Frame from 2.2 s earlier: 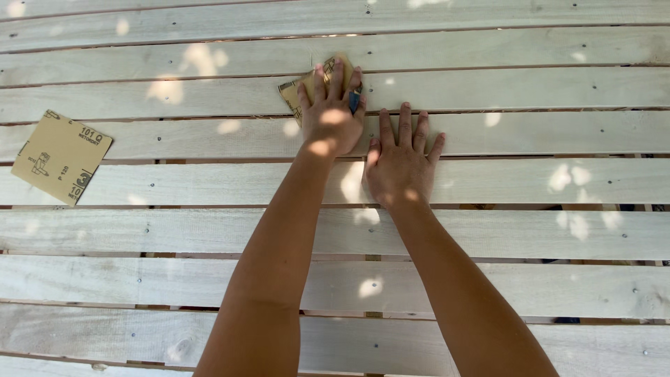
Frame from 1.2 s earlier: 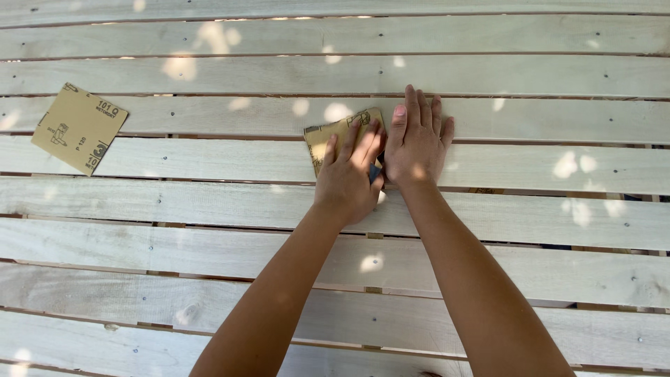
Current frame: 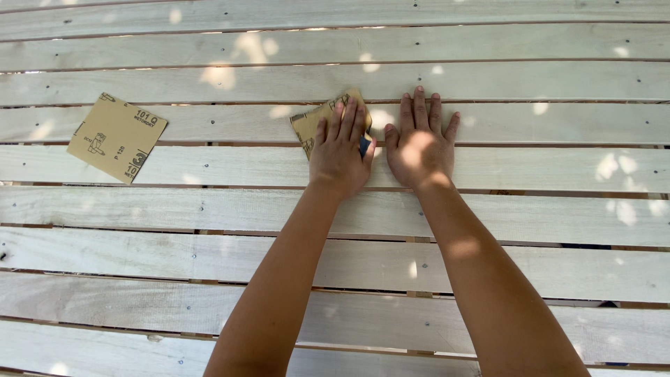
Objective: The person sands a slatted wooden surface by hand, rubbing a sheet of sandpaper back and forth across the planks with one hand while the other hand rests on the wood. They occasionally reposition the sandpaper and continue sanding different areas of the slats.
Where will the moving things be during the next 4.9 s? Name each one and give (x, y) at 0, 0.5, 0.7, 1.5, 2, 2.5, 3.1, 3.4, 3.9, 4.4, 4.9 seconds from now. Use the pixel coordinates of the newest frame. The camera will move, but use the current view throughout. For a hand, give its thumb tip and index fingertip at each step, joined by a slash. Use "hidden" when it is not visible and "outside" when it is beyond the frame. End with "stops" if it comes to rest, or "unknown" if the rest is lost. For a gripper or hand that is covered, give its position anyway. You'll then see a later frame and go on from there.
folded tan sandpaper with dark blue grit: (331, 127) (340, 78) (334, 136) (332, 164) (333, 136) (336, 77) (336, 76) (328, 156) (327, 103) (331, 70) (333, 102)
left hand: (375, 140)/(361, 103) (383, 77)/(364, 46) (377, 154)/(365, 115) (374, 183)/(365, 145) (377, 152)/(361, 114) (382, 84)/(362, 50) (381, 76)/(363, 43) (370, 172)/(361, 135) (373, 116)/(357, 81) (374, 75)/(362, 42) (375, 116)/(363, 83)
right hand: (391, 126)/(409, 95) (390, 127)/(407, 96) (387, 124)/(401, 94) (386, 121)/(401, 91) (384, 115)/(399, 86) stops

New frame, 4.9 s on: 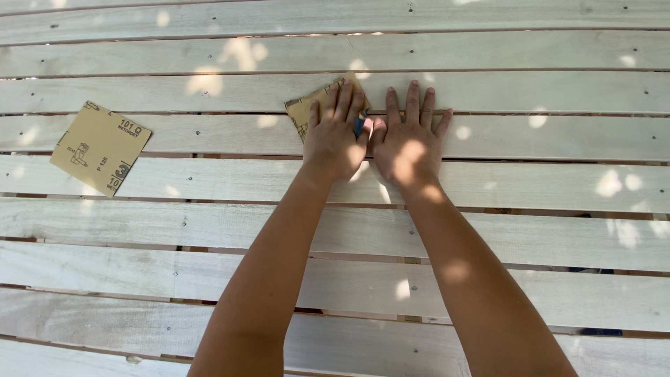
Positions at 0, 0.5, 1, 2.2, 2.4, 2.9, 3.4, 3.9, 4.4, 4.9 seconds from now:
folded tan sandpaper with dark blue grit: (328, 109) (322, 168) (324, 134) (333, 73) (327, 160) (328, 79) (329, 99) (327, 171) (337, 103) (333, 63)
left hand: (371, 123)/(359, 88) (364, 183)/(354, 143) (365, 148)/(357, 109) (376, 87)/(365, 50) (368, 179)/(362, 139) (372, 87)/(360, 52) (370, 115)/(362, 80) (368, 192)/(366, 149) (381, 124)/(376, 84) (383, 75)/(366, 39)
right hand: (381, 120)/(394, 90) (378, 119)/(392, 88) (380, 117)/(393, 88) (381, 108)/(392, 86) (378, 107)/(392, 87) (381, 105)/(394, 85) (380, 104)/(393, 83) (381, 102)/(395, 81) (385, 100)/(396, 81) (383, 94)/(393, 75)

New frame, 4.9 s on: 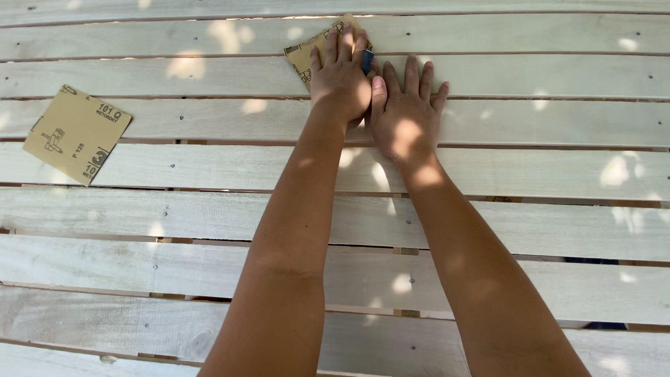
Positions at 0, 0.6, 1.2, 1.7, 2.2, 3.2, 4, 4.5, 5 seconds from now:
folded tan sandpaper with dark blue grit: (328, 52) (345, 154) (424, 135) (368, 134) (367, 171) (382, 95) (377, 71) (364, 171) (370, 97)
left hand: (379, 65)/(362, 28) (347, 150)/(357, 154) (320, 183)/(299, 153) (308, 151)/(295, 114) (311, 134)/(300, 98) (308, 109)/(293, 76) stops
right hand: (379, 83)/(389, 65) (418, 167)/(406, 151) (396, 167)/(421, 131) (336, 151)/(349, 114) (319, 185)/(337, 145) (328, 107)/(347, 72) (323, 77)/(346, 43) (314, 184)/(332, 143) (319, 107)/(342, 73)

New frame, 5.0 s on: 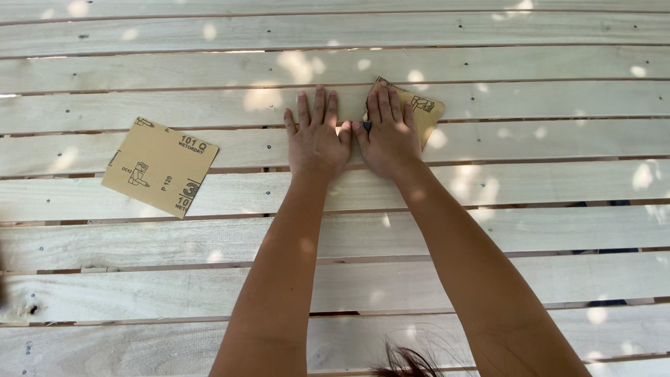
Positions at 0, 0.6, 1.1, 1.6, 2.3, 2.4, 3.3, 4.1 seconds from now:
folded tan sandpaper with dark blue grit: (404, 112) (407, 83) (411, 174) (410, 137) (414, 151) (415, 139) (417, 107) (410, 106)
right hand: (358, 122)/(375, 89) (359, 91)/(376, 61) (365, 190)/(374, 153) (361, 148)/(380, 113) (366, 161)/(384, 124) (362, 144)/(379, 108) (373, 122)/(385, 93) (365, 123)/(377, 88)

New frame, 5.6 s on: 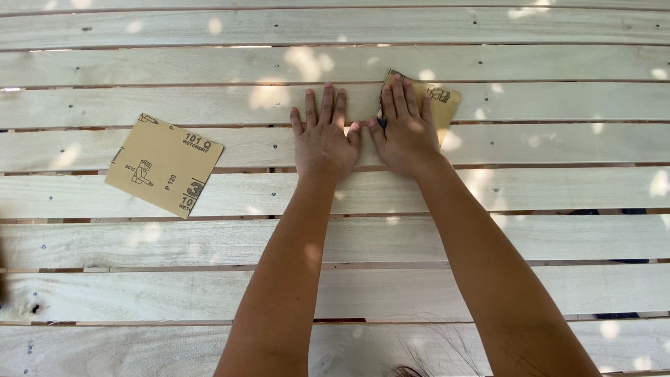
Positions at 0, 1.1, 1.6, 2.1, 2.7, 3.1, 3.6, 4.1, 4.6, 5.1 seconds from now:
folded tan sandpaper with dark blue grit: (420, 106) (411, 69) (416, 169) (412, 98) (412, 101) (444, 114) (403, 115) (393, 117) (497, 109) (471, 109)
left hand: (357, 125)/(342, 91) (356, 123)/(343, 91) (356, 124)/(344, 91) (352, 122)/(341, 90) (351, 121)/(338, 89) (351, 121)/(338, 89) (348, 121)/(336, 88) (348, 122)/(337, 89) (348, 120)/(337, 89) (342, 120)/(334, 89)
right hand: (371, 118)/(389, 83) (360, 79)/(374, 45) (369, 189)/(380, 148) (363, 111)/(378, 78) (386, 115)/(386, 108) (400, 129)/(408, 123) (391, 129)/(395, 124) (380, 131)/(386, 130) (480, 122)/(482, 118) (465, 117)/(466, 114)

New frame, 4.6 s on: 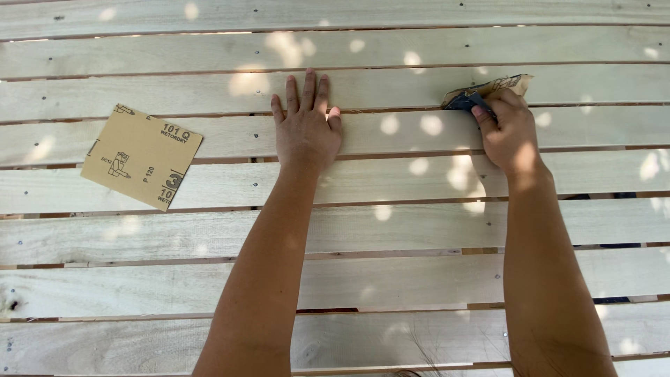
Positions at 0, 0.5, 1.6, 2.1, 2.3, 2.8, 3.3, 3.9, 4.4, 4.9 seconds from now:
folded tan sandpaper with dark blue grit: (486, 94) (460, 94) (450, 92) (363, 99) (480, 90) (430, 93) (384, 122) (376, 131) (335, 133) (352, 134)
left hand: (335, 108)/(323, 76) (329, 108)/(320, 76) (327, 109)/(320, 78) (324, 109)/(316, 76) (324, 109)/(318, 75) (325, 108)/(318, 74) (320, 107)/(308, 76) (309, 134)/(291, 103) (295, 138)/(278, 111) (293, 136)/(278, 108)
right hand: (469, 108)/(471, 104) (453, 103)/(455, 99) (443, 108)/(446, 105) (362, 118)/(365, 111) (471, 103)/(474, 98) (425, 112)/(428, 109) (393, 152)/(389, 143) (379, 158)/(374, 144) (345, 163)/(328, 144) (351, 158)/(343, 145)

